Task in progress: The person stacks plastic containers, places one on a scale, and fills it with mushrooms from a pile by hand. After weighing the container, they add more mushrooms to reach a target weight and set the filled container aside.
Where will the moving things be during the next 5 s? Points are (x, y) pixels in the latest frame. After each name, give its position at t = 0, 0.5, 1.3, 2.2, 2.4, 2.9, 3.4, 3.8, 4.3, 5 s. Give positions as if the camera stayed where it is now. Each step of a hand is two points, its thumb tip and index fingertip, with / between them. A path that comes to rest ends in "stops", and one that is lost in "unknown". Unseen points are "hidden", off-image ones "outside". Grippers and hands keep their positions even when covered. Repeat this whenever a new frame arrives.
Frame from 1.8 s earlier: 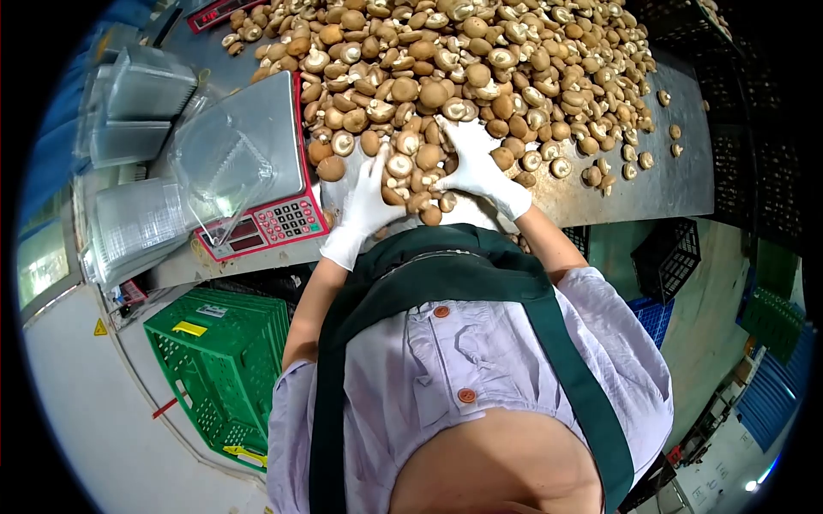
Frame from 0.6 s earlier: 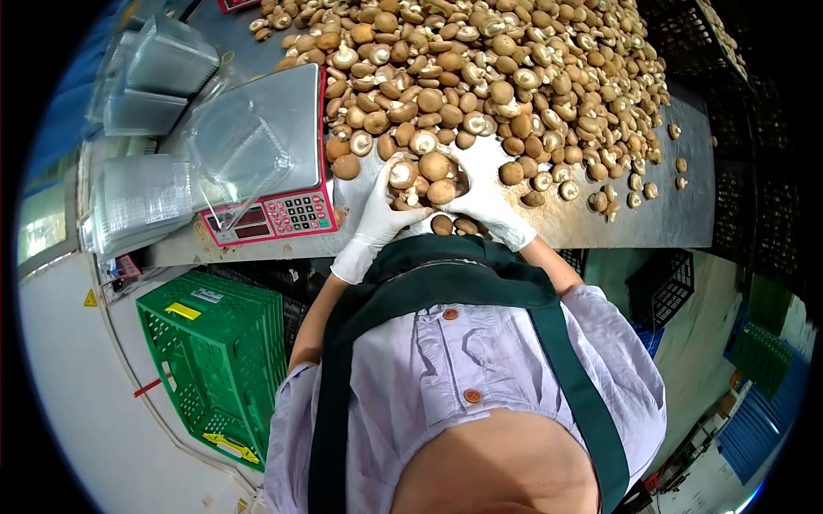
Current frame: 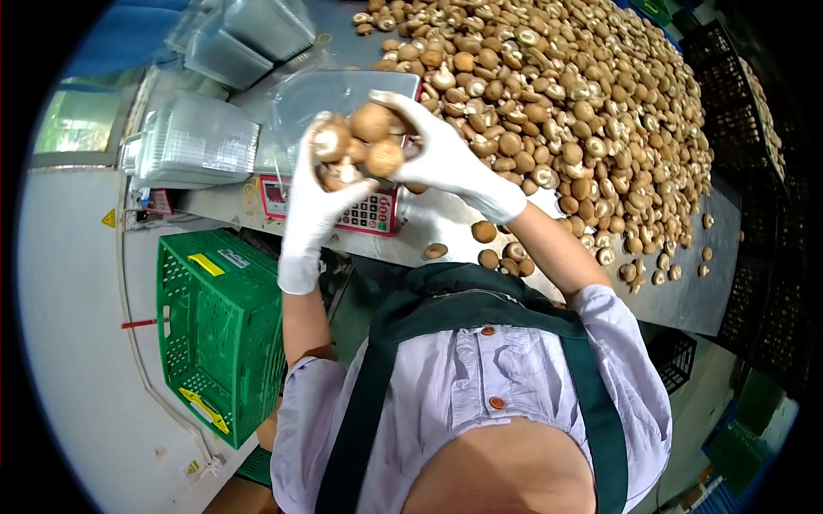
handful of brown mushrooms: (356, 145) (321, 136) stops
few brown mushrooms: hidden (497, 252) (500, 252) (304, 132) (313, 127) (306, 140) hidden hidden hidden hidden
brown mushroom: hidden hidden (291, 167) (269, 186) (273, 183) (407, 208) (632, 271) (626, 262) hidden hidden
pair of brown mushrooms: hidden hidden hidden (478, 239) (478, 239) (478, 239) (478, 239) (478, 239) (480, 234) (358, 99)
left hand: (375, 182)/(332, 117) (297, 148)/(280, 121) (294, 182)/(279, 156) (271, 189)/(258, 181) (274, 187)/(262, 178) (408, 225)/(380, 185) (302, 148)/(283, 128) (308, 164)/(285, 156) (291, 153)/(269, 148) (309, 138)/(300, 123)
right hand: (383, 172)/(378, 100) (379, 153)/(358, 106) (507, 274)/(502, 235) (318, 146)/(305, 116) (300, 148)/(293, 123) (400, 202)/(387, 186) (620, 275)/(619, 275) (611, 266)/(619, 257) (476, 246)/(471, 223) (358, 114)/(346, 81)

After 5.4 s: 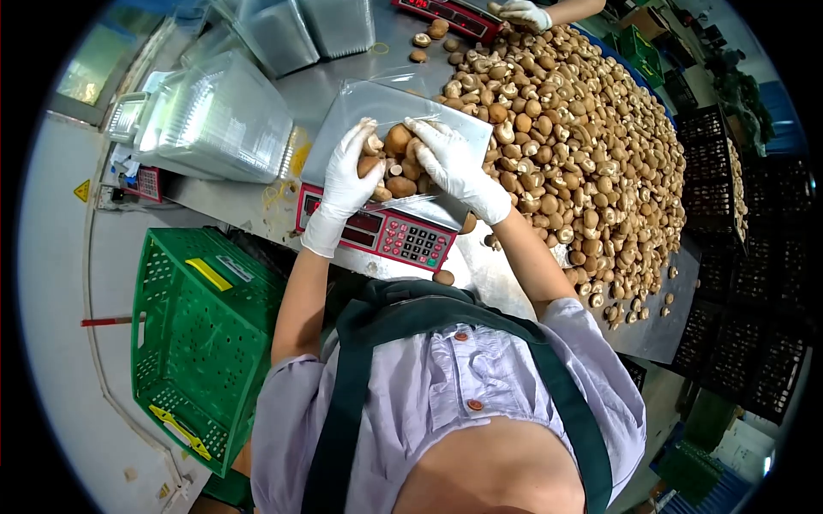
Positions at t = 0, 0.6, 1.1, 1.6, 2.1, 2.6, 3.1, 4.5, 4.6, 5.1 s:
handful of brown mushrooms: (396, 162) (396, 162) (396, 162) (396, 162) (396, 162) (396, 162) (396, 162) (416, 173) (413, 172) (422, 165)
brown mushroom: hidden (439, 182) (438, 184) (440, 177) (473, 170) (529, 170) hidden hidden hidden hidden
left hand: (380, 161)/(372, 125) (326, 113)/(329, 103) (398, 147)/(403, 116) (393, 158)/(382, 148) (382, 141)/(384, 124) (352, 121)/(354, 105) (373, 147)/(359, 111) (412, 210)/(422, 138) (411, 207)/(421, 139) (417, 194)/(433, 135)
right hand: (418, 148)/(409, 123) (457, 161)/(459, 143) (432, 202)/(447, 168) (438, 196)/(449, 165) (465, 183)/(481, 163) (521, 177)/(539, 166) (499, 154)/(521, 136) (431, 191)/(435, 131) (434, 197)/(431, 136) (434, 181)/(438, 134)

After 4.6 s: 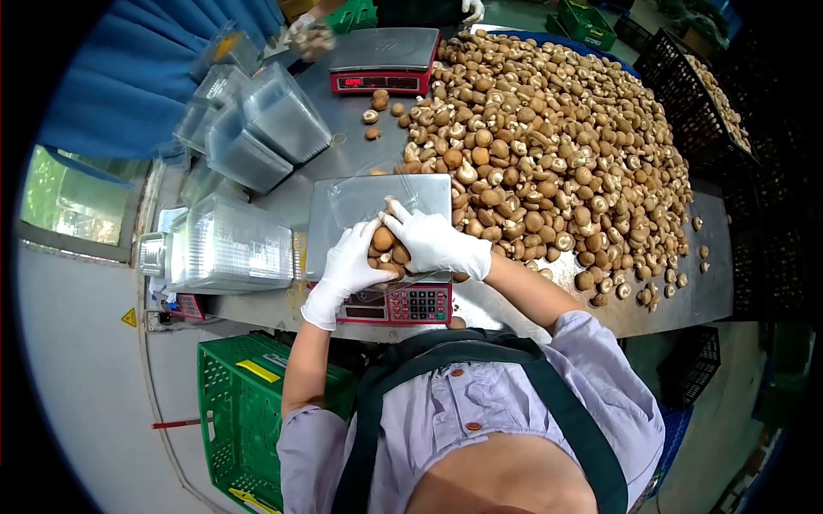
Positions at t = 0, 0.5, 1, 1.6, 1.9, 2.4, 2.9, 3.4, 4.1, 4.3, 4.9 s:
clear plastic clamshell container: (379, 233) (379, 233) (379, 233) (379, 233) (379, 233) (379, 233) (379, 233) (379, 233) (383, 230) (390, 227) (403, 249)
handful of brown mushrooms: (387, 247) (393, 238) (406, 214) (549, 272) hidden hidden hidden hidden hidden hidden hidden
brown mushroom: hidden hidden hidden (553, 277) (559, 269) (543, 268) (508, 226) (459, 198) (503, 215) hidden hidden
left hand: (393, 278)/(380, 218) (395, 265)/(386, 212) (405, 232)/(403, 192) (535, 281)/(548, 258) (517, 287)/(524, 266) (473, 327)/(479, 322) (402, 247)/(395, 226) (303, 275)/(297, 265) (322, 208)/(317, 202) (333, 190)/(330, 188) (356, 282)/(350, 270)
right hand: (409, 262)/(387, 213) (406, 248)/(394, 207) (419, 230)/(411, 195) (546, 284)/(557, 260) (556, 277)/(563, 258) (550, 274)/(545, 253) (497, 237)/(497, 211) (449, 209)/(448, 188) (498, 223)/(499, 205) (473, 228)/(473, 212) (445, 251)/(451, 243)

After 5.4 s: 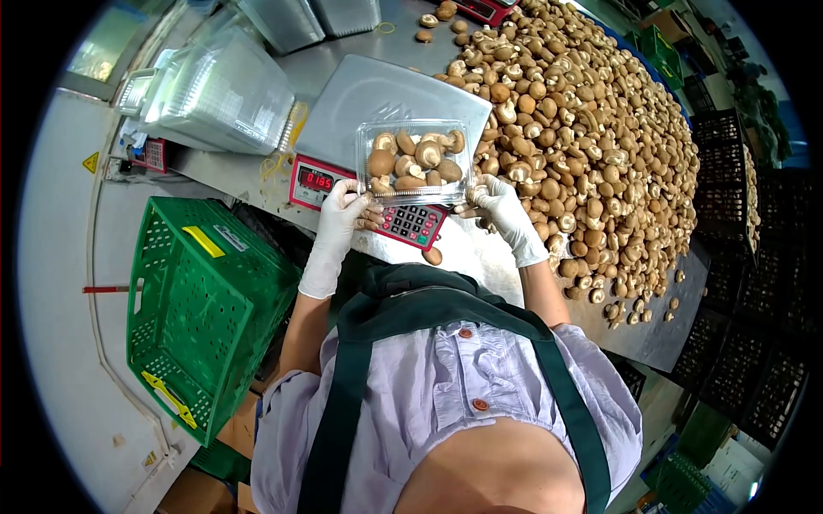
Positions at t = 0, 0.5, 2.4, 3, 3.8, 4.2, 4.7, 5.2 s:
clear plastic clamshell container: (414, 162) (421, 187) (192, 254) (192, 252) (212, 243) stops
clear plastic clamshell container: hidden hidden hidden hidden hidden hidden (232, 89) (229, 11)
green plastic crate: (195, 317) (195, 317) (195, 317) (195, 317) (192, 318) (241, 291) stops
left hand: (366, 194)/(364, 190) (366, 203)/(361, 190) (179, 248)/(188, 241) (193, 267)/(194, 266) (286, 293)/(273, 298) (166, 203)/(155, 193) (212, 75)/(213, 63) (240, 72)/(241, 60)
right hand: (469, 190)/(465, 185) (473, 197)/(473, 186) (380, 212)/(380, 204) (367, 217)/(368, 208) (366, 241)/(363, 230) (379, 236)/(379, 226) (442, 249)/(444, 245) (504, 281)/(504, 276)

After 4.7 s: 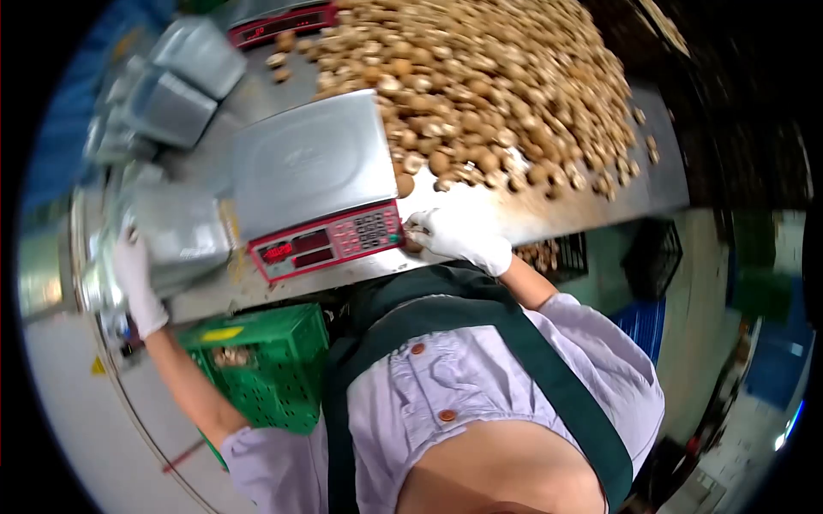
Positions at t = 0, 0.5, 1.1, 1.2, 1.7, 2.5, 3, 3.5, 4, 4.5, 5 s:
clear plastic clamshell container: (161, 231) (109, 182) (296, 177) stops
left hand: (138, 233)/(132, 223) (154, 217)/(148, 208) (444, 188)/(437, 152) (468, 185)/(467, 156) (459, 201)/(456, 183) (461, 161)/(447, 132) (468, 229)/(469, 199) (461, 187)/(442, 148) (455, 214)/(453, 190) (424, 250)/(428, 207) (424, 241)/(428, 195)
right hand: (411, 236)/(411, 231) (485, 225)/(482, 220) (494, 156)/(498, 127) (482, 165)/(488, 128) (496, 197)/(497, 165) (572, 196)/(572, 185) (478, 181)/(477, 147) (505, 175)/(506, 150) (536, 187)/(537, 159) (538, 223)/(552, 191) (529, 226)/(541, 190)

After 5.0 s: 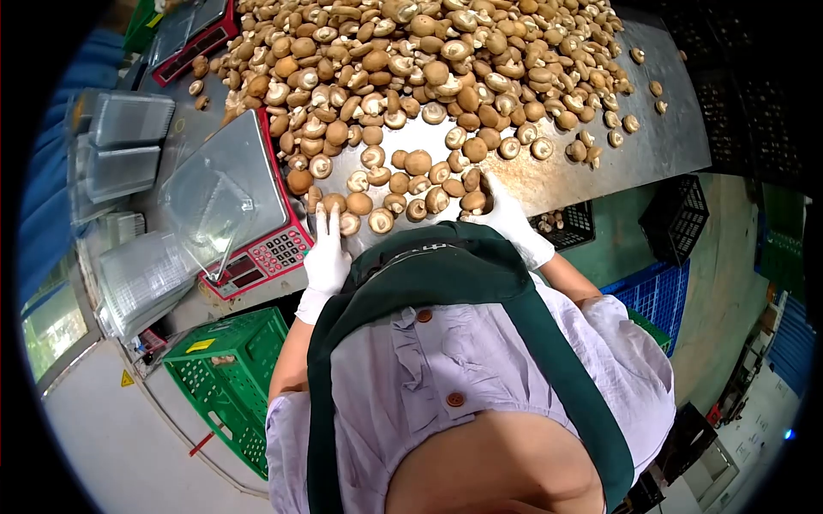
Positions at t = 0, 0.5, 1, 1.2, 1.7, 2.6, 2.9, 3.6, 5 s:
handful of brown mushrooms: (405, 186) (389, 189) (375, 176) (376, 176) (371, 172) (259, 185) (201, 232) (208, 229) (208, 229)
left hand: (340, 251)/(333, 203) (364, 248)/(332, 192) (370, 217)/(330, 161) (374, 218)/(334, 162) (364, 215)/(331, 158) (275, 216)/(217, 171) (217, 249)/(173, 221) (167, 263)/(156, 255) (147, 242)/(145, 233)
right hand: (463, 220)/(483, 169) (420, 211)/(427, 143) (399, 195)/(398, 126) (399, 194)/(396, 127) (393, 195)/(388, 130) (286, 204)/(245, 150) (214, 231)/(177, 201) (364, 238)/(345, 207) (311, 181)/(307, 155)

